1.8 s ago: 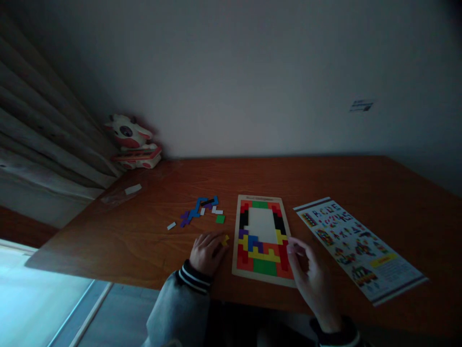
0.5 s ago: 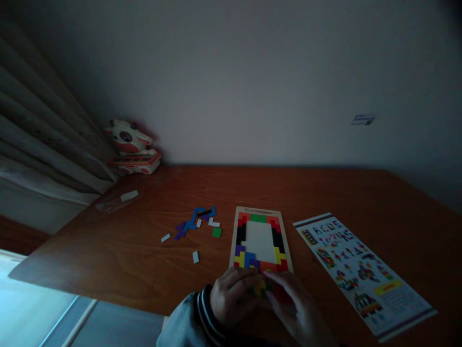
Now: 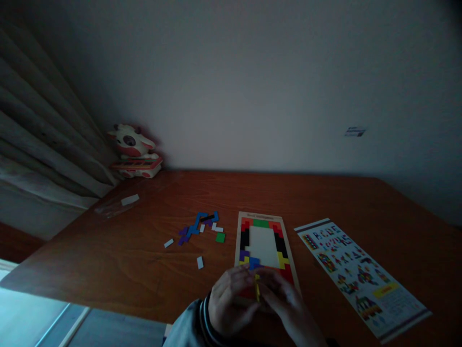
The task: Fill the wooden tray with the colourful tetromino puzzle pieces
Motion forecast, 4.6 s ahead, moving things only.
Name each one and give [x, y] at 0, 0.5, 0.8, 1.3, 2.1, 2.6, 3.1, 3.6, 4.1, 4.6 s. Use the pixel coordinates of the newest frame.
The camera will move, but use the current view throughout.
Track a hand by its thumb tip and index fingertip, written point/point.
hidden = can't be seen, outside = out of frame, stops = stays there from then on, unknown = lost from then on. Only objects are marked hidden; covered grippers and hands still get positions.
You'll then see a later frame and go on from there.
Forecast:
yellow puzzle piece: [258, 287] [250, 247] [246, 249] [252, 253] stops
black bar piece: [207, 218] [207, 218] [207, 218] [207, 218] [207, 218] [210, 224] [213, 231] [211, 232] [212, 230] [213, 228]
small white piece: [214, 227] [214, 227] [214, 227] [214, 227] [214, 227] [215, 231] stops
left hand: [258, 305]/[253, 280] [233, 280]/[237, 275] [234, 282]/[237, 279] [232, 279]/[237, 273] [214, 242]/[198, 219] [220, 238]/[216, 220] [210, 247]/[214, 235] [206, 247]/[215, 239] stops
right hand: [263, 285]/[255, 275] [257, 246]/[257, 243] [252, 249]/[253, 245] [280, 277]/[278, 264] [289, 293]/[288, 269] [289, 290]/[288, 269] [290, 286]/[289, 266] [292, 287]/[289, 267] [292, 287]/[292, 265] [292, 285]/[292, 264]

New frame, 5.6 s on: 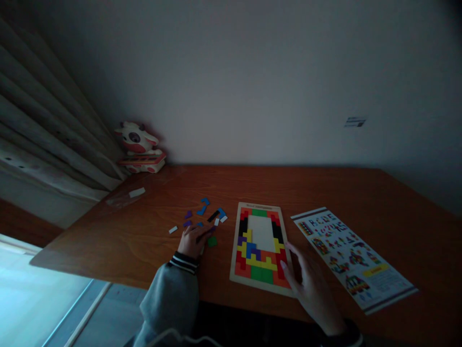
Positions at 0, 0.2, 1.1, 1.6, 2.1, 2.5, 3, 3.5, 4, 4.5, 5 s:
purple puzzle piece: [212, 232] [210, 232] [252, 260] [269, 259] [287, 249] [287, 250] [276, 245] [263, 253] [260, 254] [261, 256] [262, 258]
wooden puzzle tray: [261, 244] [261, 244] [261, 244] [261, 244] [260, 244] [255, 254] stops
left hand: [208, 233]/[212, 226] [211, 235]/[212, 227] [251, 271]/[251, 260] [249, 264]/[252, 257] [238, 255]/[239, 245] [228, 250]/[230, 248] [232, 253]/[235, 252] stops
right hand: [285, 265]/[288, 246] [285, 265]/[288, 246] [263, 270]/[257, 260] [270, 266]/[268, 260] [286, 256]/[287, 251] [288, 259]/[289, 256] [281, 255]/[278, 246] [270, 254]/[265, 249] [265, 257]/[262, 248] [264, 265]/[258, 252] [265, 268]/[262, 252]

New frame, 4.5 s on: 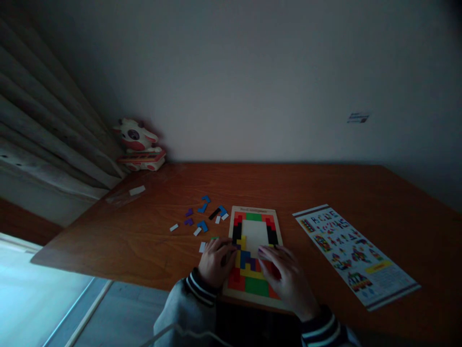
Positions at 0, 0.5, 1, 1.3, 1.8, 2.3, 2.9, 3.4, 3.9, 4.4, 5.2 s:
green square piece: [215, 240] [215, 240] [215, 240] [215, 241] [220, 245] [252, 247] [252, 244] [240, 226] [248, 225] stops
left hand: [233, 252]/[237, 250] [233, 253]/[237, 250] [219, 245]/[224, 242] [211, 245]/[212, 240] [218, 249]/[219, 243] [252, 251]/[251, 247] [253, 249]/[252, 244] [241, 230]/[241, 226] [247, 231]/[248, 226] [243, 232]/[244, 223] [212, 226]/[203, 203]
right hand: [265, 263]/[259, 250] [267, 265]/[264, 249] [270, 266]/[265, 256] stops

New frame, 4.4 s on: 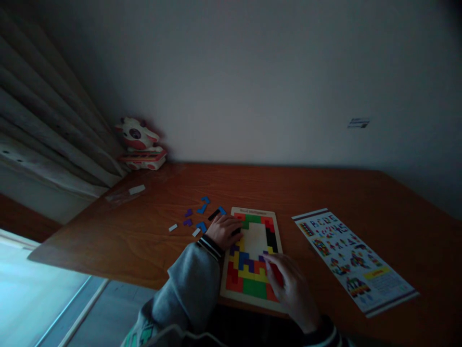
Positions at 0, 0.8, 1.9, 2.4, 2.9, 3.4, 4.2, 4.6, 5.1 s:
blue puzzle piece: [222, 210] [222, 210] [212, 224] [210, 224] [213, 224] [216, 225] [278, 215] stops
blue puzzle piece: [206, 200] [206, 200] hidden [199, 228] [200, 226] stops
black bar piece: [214, 215] [214, 215] [209, 233] stops
purple puzzle piece: [189, 212] hidden hidden hidden [186, 232] [190, 230] hidden hidden hidden
small white piece: [217, 221] [217, 221] [210, 246] stops
small white piece: [196, 232] hidden [211, 255] stops
small white piece: [173, 227] hidden hidden hidden [196, 257] stops
left hand: [242, 234]/[243, 225] [211, 227]/[203, 204] [207, 239]/[210, 228] [204, 256]/[199, 237] [194, 250]/[198, 242] [193, 248]/[199, 238] [197, 248]/[203, 241] [199, 246]/[206, 241] [205, 235]/[204, 230]
right hand: [270, 268]/[263, 258] [269, 271]/[265, 260] [269, 269]/[264, 260] [235, 254]/[230, 251] [213, 222]/[216, 220] [212, 220]/[216, 215] [278, 218]/[280, 214] stops

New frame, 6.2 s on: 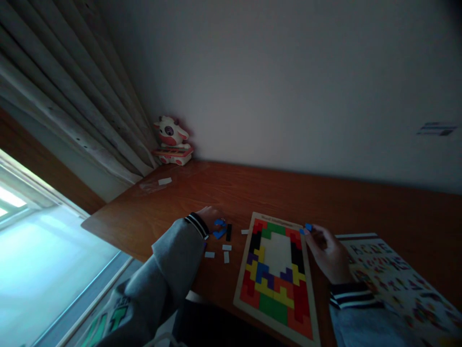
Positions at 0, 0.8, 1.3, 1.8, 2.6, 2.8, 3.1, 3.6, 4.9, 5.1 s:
blue puzzle piece: [307, 228] [306, 229] [305, 228] [305, 229] [305, 228] [302, 229] [302, 224] [301, 215] [299, 217] [294, 221]
blue puzzle piece: [220, 223] [224, 228] [224, 230] [224, 228] [228, 222] [248, 215] [264, 208] [252, 206] stops
left hand: [219, 226]/[225, 224] [220, 233]/[226, 231] [222, 236]/[225, 231] [220, 234]/[223, 231] [225, 225]/[228, 222] [251, 220]/[252, 214] [266, 205]/[264, 207] [251, 201]/[253, 201] stops
right hand: [306, 233]/[309, 229] [305, 233]/[308, 229] [304, 233]/[307, 230] [305, 233]/[307, 230] [304, 232]/[306, 229] [300, 234]/[302, 229] [293, 233]/[289, 228] [300, 220]/[300, 215] [296, 223]/[297, 209] [293, 225]/[292, 215]

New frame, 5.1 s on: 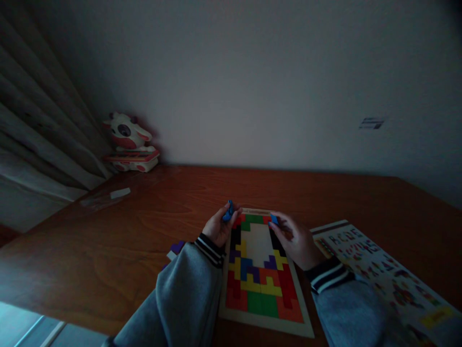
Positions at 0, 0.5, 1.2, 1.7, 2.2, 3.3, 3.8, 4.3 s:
blue puzzle piece: [274, 221] [262, 235] [272, 225] [275, 223] [275, 222] [272, 225] [262, 227] [262, 227]
right hand: [274, 226]/[272, 214] [264, 237]/[261, 231] [272, 229]/[271, 221] [276, 226]/[275, 215] [275, 226]/[276, 217] [272, 227]/[272, 219] [267, 233]/[259, 224] [265, 236]/[261, 230]

